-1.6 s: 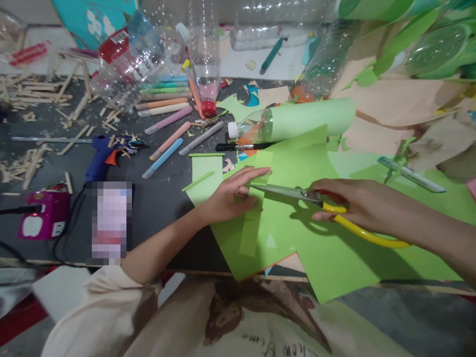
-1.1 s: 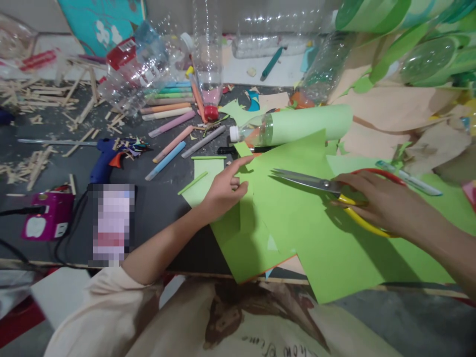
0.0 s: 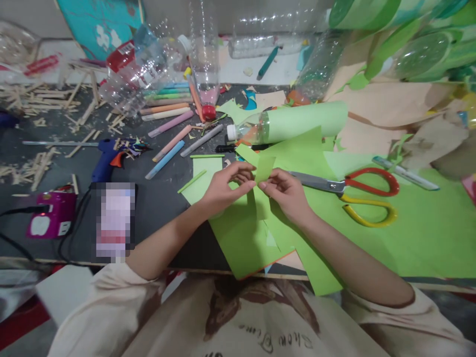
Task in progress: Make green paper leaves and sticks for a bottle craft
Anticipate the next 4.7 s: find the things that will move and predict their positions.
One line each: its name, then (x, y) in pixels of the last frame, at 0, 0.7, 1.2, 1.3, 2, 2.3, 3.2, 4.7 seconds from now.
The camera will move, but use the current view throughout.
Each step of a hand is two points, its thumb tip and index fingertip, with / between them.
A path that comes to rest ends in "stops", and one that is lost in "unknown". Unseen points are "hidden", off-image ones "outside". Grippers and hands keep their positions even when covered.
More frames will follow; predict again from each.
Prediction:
green paper strip: (263, 186) (260, 186) (258, 187) (258, 187) (259, 183) (258, 183) (258, 197) (258, 191)
left hand: (259, 184)/(254, 172) (257, 184)/(251, 179) (255, 182)/(249, 185) (254, 183)/(248, 185) (253, 182)/(247, 188) (253, 182)/(247, 189) (252, 186)/(255, 186) (253, 218)/(258, 211)
right hand: (254, 184)/(261, 186) (259, 186)/(265, 183) (259, 185)/(262, 182) (260, 185)/(264, 183) (263, 185)/(264, 182) (263, 185)/(265, 182) (261, 188)/(260, 190) (262, 164)/(254, 166)

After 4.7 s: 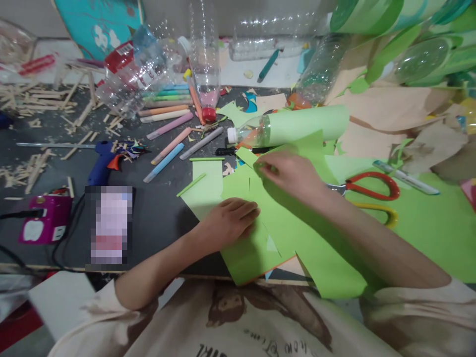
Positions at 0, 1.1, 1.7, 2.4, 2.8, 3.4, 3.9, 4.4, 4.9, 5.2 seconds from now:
green paper strip: (258, 194) (257, 196) (258, 195) (256, 203) (256, 204) (256, 205) (256, 203) stops
black pen: (245, 151) (352, 187) (323, 195) (305, 202) (298, 206) (297, 206) (297, 207) (299, 206) (303, 207) (296, 208)
left hand: (253, 222)/(258, 215) (258, 225)/(264, 210) (257, 226)/(260, 211) (258, 234)/(260, 216) (257, 233)/(261, 216) stops
right hand: (263, 167)/(254, 169) (286, 163)/(280, 173) (287, 170)/(275, 169) (259, 196)/(259, 197) (256, 201)/(261, 201) (256, 201)/(262, 205) (256, 199)/(263, 203) (258, 196)/(264, 202) stops

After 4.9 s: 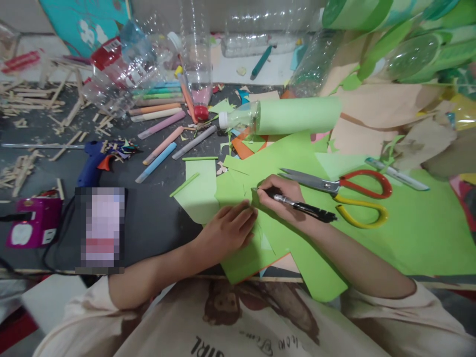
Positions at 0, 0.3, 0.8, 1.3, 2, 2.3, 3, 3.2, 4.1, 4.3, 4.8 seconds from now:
black pen: (295, 205) (289, 207) (295, 206) (297, 204) (299, 199) (306, 196) (303, 197) (307, 196) (308, 192) (305, 194) (285, 204)
left hand: (252, 227)/(256, 216) (252, 228)/(256, 216) (253, 226)/(256, 216) (252, 227)/(255, 215) (251, 226)/(256, 213) (251, 226)/(256, 213) (251, 226)/(256, 214) (250, 226)/(256, 214) (251, 227)/(256, 214) (251, 226)/(256, 214) (246, 219)/(249, 203)
right hand: (256, 192)/(261, 199) (254, 195)/(258, 202) (257, 192)/(262, 199) (259, 191)/(264, 197) (259, 191)/(264, 197) (263, 190)/(268, 196) (261, 192)/(268, 197) (264, 192)/(272, 196) (265, 193)/(271, 198) (265, 194)/(271, 198) (256, 182)/(247, 182)

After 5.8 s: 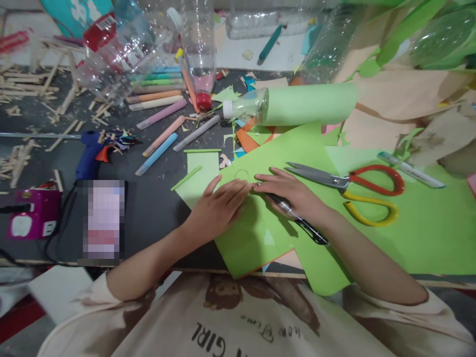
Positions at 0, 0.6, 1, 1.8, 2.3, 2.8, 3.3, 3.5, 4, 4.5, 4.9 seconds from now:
black pen: (292, 213) (291, 212) (292, 213) (289, 212) (288, 212) (284, 206) (280, 199) (280, 198) (315, 171) (293, 182) (293, 182)
left hand: (240, 204)/(250, 189) (232, 202)/(247, 193) (231, 201)/(246, 194) (232, 203)/(246, 194) (236, 205)/(248, 192) (242, 207)/(249, 192) (250, 221)/(251, 191) (251, 222)/(250, 191) (251, 216)/(249, 193) stops
right hand: (266, 196)/(250, 193) (271, 196)/(250, 190) (270, 196)/(249, 191) (267, 197)/(247, 190) (265, 198)/(247, 191) (263, 190)/(244, 184) (259, 183)/(242, 177) (256, 182)/(242, 175) (279, 158)/(270, 157) (257, 176)/(260, 179) (256, 179)/(258, 182)

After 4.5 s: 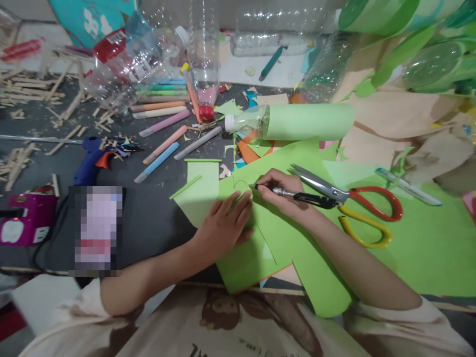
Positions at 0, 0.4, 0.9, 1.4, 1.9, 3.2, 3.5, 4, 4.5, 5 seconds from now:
black pen: (293, 195) (293, 195) (291, 195) (297, 194) (292, 197) (301, 193) (299, 193) (310, 192) stops
right hand: (257, 188)/(260, 191) (256, 190)/(257, 194) (256, 188)/(258, 192) (260, 185)/(262, 189) (260, 186)/(262, 191) (266, 183)/(272, 191) (265, 183)/(271, 190) (270, 183)/(277, 190) stops

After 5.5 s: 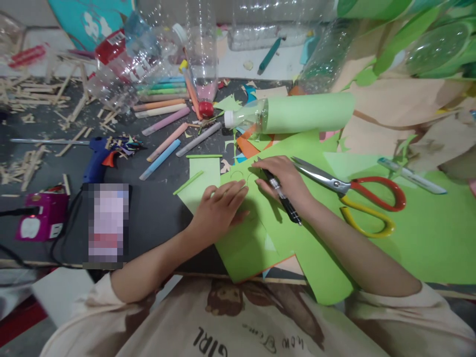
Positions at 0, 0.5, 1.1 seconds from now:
black pen: (283, 197) (293, 194) (312, 198)
left hand: (244, 208)/(246, 189) (237, 198)/(239, 183) (253, 194)/(234, 203)
right hand: (256, 177)/(248, 171) (263, 176)/(257, 171) (268, 181)/(264, 171)

